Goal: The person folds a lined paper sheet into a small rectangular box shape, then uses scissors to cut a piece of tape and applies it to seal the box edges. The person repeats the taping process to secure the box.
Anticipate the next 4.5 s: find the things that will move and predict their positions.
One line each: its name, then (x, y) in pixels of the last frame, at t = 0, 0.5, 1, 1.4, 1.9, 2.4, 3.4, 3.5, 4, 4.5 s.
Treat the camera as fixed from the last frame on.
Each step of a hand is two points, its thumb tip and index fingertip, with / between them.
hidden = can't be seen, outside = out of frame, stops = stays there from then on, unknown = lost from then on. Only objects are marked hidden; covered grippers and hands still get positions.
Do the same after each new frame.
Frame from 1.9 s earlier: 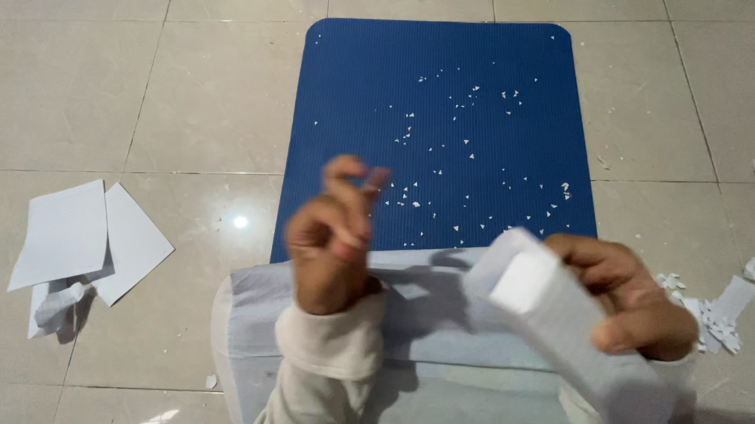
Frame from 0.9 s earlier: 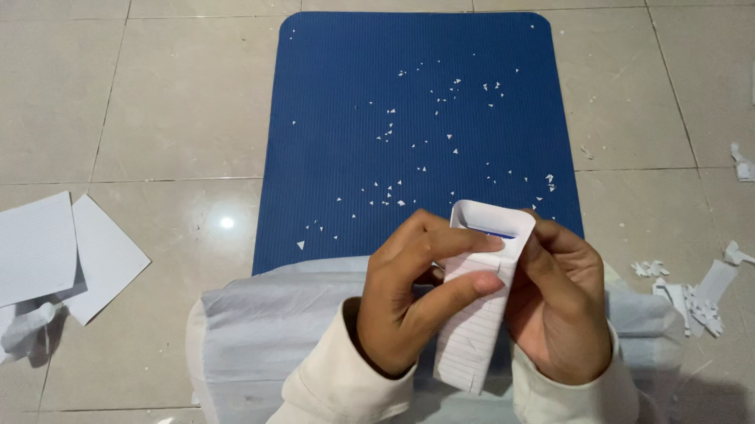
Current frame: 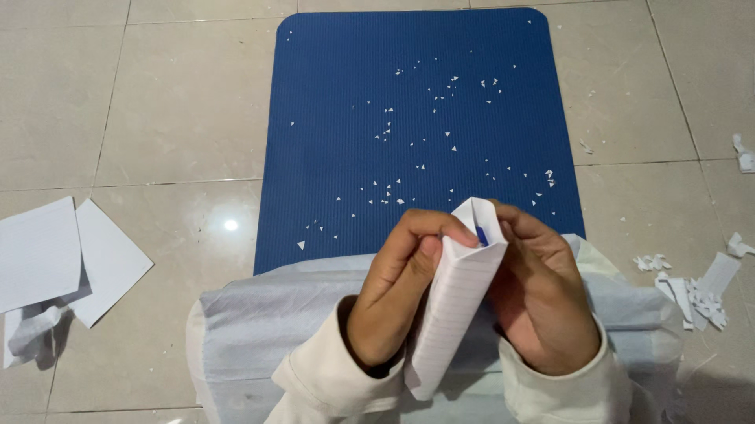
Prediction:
small box wrapped in lined paper: (457, 300) (472, 303) (429, 269) (445, 287) (487, 290) (483, 288) (475, 291) (474, 292) (465, 270) (451, 289)
left hand: (429, 243)/(467, 243) (459, 253)/(494, 254) (433, 237)/(392, 200) (482, 269)/(454, 212) (488, 277)/(478, 220) (501, 288)/(494, 230) (500, 291)/(480, 247) (501, 288)/(483, 244) (480, 264)/(448, 208) (469, 246)/(456, 229)
right hand: (507, 228)/(480, 213) (530, 215)/(496, 213) (466, 272)/(499, 193) (504, 278)/(537, 214) (544, 251)/(535, 235) (550, 249)/(520, 230) (537, 264)/(509, 219) (538, 263)/(509, 219) (504, 250)/(566, 190) (476, 268)/(549, 186)

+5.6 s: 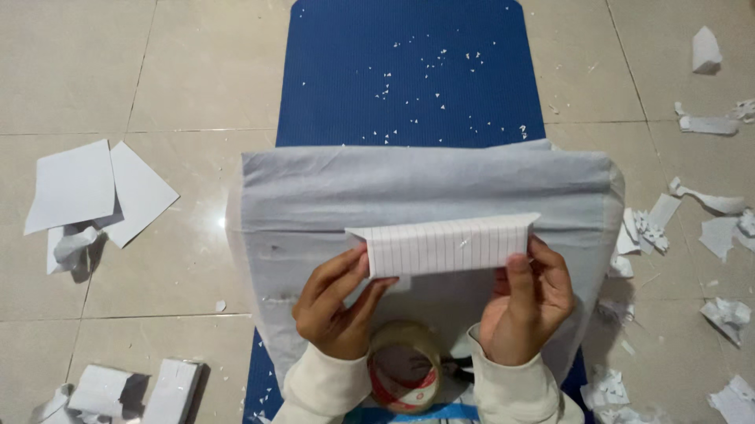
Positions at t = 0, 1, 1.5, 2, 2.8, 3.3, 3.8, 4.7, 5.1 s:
small box wrapped in lined paper: (446, 246) (392, 271) stops
roll of clear tape: (405, 366) (407, 322) (409, 311) (423, 317) (410, 331) (400, 322) (401, 318) (387, 304) (399, 316)
left hand: (390, 279)/(366, 260) (365, 218)/(346, 192) (344, 269)/(376, 264) (357, 283)/(422, 276) (370, 293)/(426, 287) (330, 254)/(414, 270) (342, 242)/(413, 258) (321, 232)/(401, 241) (347, 269)/(419, 266)
right hand: (519, 260)/(524, 246) (396, 369)/(406, 341) (418, 364)/(435, 350) (407, 395)/(425, 370) (452, 324)/(435, 322) (443, 326)/(418, 307) (442, 341)/(429, 331) (433, 320)/(422, 316) (445, 307)/(429, 306)

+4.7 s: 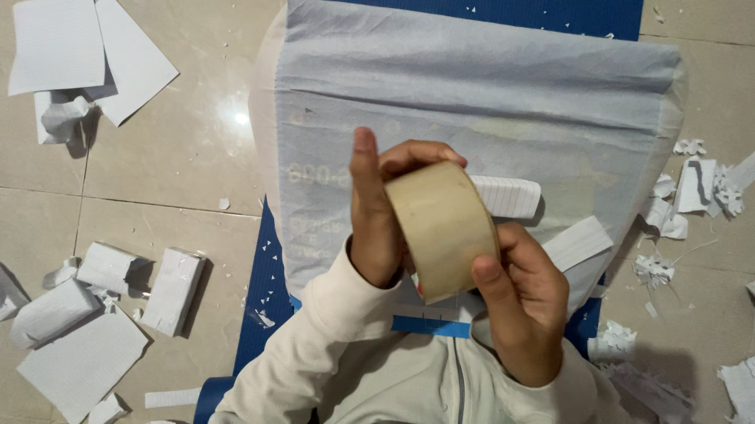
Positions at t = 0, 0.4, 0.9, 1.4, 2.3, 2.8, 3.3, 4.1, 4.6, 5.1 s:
roll of clear tape: (441, 232) (459, 250) (447, 229) (475, 254) (458, 250) (451, 239) (451, 240) (453, 242) (464, 252) (477, 265)
left hand: (361, 131)/(459, 157) (399, 179)/(481, 191) (359, 125)/(458, 160) (437, 187)/(487, 195) (395, 179)/(477, 193) (373, 122)/(463, 179) (388, 127)/(465, 175) (365, 142)/(467, 180) (379, 181)/(476, 194) (431, 245)/(495, 205)
right hand: (484, 257)/(468, 251) (501, 244)/(478, 241) (487, 260)/(474, 257) (501, 223)/(449, 258) (493, 253)/(460, 242) (484, 259)/(457, 225) (478, 273)/(461, 227) (481, 279)/(459, 234) (490, 277)/(475, 255) (492, 279)/(459, 265)

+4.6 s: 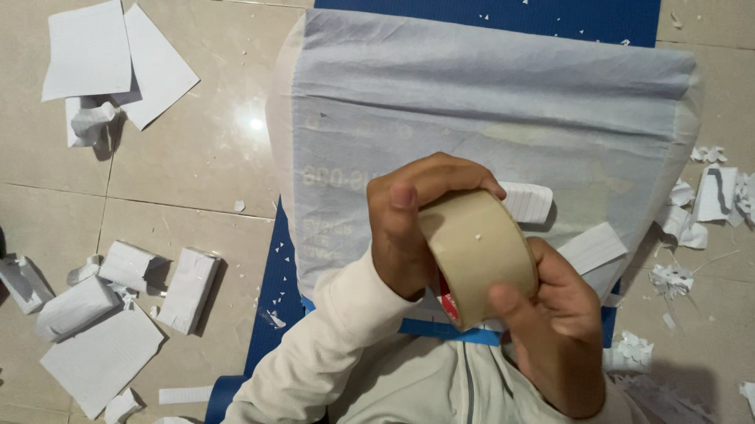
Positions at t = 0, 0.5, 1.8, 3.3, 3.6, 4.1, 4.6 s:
roll of clear tape: (477, 257) (491, 270) (489, 233) (469, 246) (471, 246) (479, 251) (477, 259)
left hand: (392, 186)/(488, 198) (445, 248)/(507, 209) (516, 288)/(506, 188) (473, 225)/(488, 182) (482, 225)/(490, 180) (446, 197)/(495, 188) (406, 163)/(501, 200)
right hand: (503, 282)/(488, 260) (506, 284)/(472, 270) (513, 249)/(478, 202) (500, 255)/(505, 238) (500, 239)/(514, 230) (559, 229)/(558, 217) (596, 190)/(597, 193)

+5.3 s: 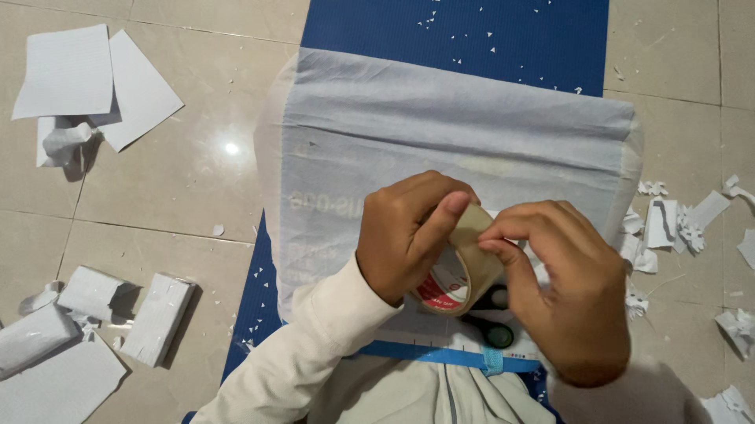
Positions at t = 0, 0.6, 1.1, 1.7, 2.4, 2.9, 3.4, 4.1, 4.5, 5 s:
roll of clear tape: (457, 260) (466, 274) (460, 313) (397, 299) (392, 300) (389, 295) (397, 299) (396, 298) (394, 299) (391, 301)
black and green scissors: (486, 318) (486, 318) (486, 318) (486, 318) (486, 318) (459, 300) (502, 314) (448, 296) stops
left hand: (462, 191)/(469, 201) (456, 184)/(484, 227) (427, 222)/(475, 265) (413, 313)/(387, 221) (398, 272)/(407, 199) (403, 249)/(405, 190) (413, 249)/(416, 188) (404, 261)/(418, 190) stops
right hand: (488, 240)/(496, 236) (496, 253)/(496, 249) (482, 271)/(493, 274) (407, 260)/(415, 257) (411, 267)/(407, 256) (499, 310)/(495, 279) (538, 339)/(518, 296) (478, 335)/(459, 276) (468, 329)/(454, 282) (474, 320)/(457, 287)

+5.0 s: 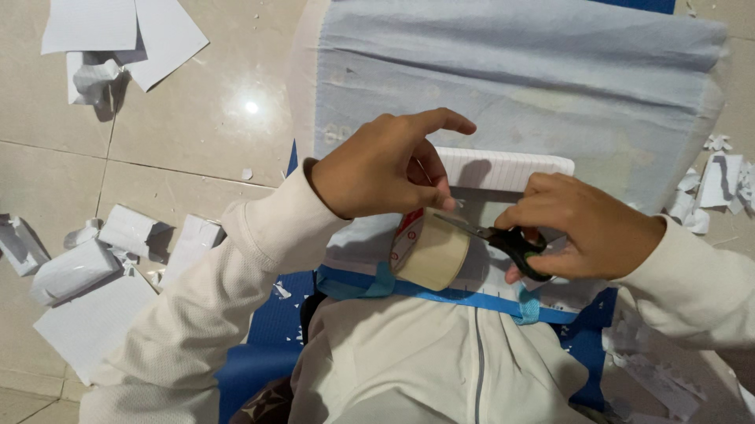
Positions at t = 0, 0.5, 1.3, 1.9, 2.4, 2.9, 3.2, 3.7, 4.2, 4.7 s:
roll of clear tape: (429, 249) (445, 248) (442, 250) (402, 225) (402, 225) (402, 225) (402, 225) (402, 225) (402, 225) hidden
black and green scissors: (493, 236) (498, 251) (495, 241) (518, 272) (559, 218) (567, 192) (577, 185) (578, 179) (574, 185) (609, 184)
piece of clear tape: hidden hidden (474, 218) (507, 97) (600, 96) (601, 96) (602, 101) (604, 100) (602, 99) (557, 100)
left hand: (447, 202)/(470, 127) (456, 214)/(482, 140) (470, 218)/(493, 141) (437, 79)/(442, 33) (533, 113)/(476, 28) (544, 116)/(477, 40) (551, 117)/(483, 38) (557, 115)/(486, 40) (572, 121)/(485, 42) (531, 111)/(448, 43)
right hand: (517, 274)/(500, 240) (532, 337)/(485, 237) (506, 317)/(501, 236) (527, 356)/(502, 242) (553, 310)/(510, 212) (547, 271)/(520, 189) (551, 270)/(525, 175) (541, 263)/(530, 174) (528, 249)/(525, 188) (552, 220)/(566, 191)

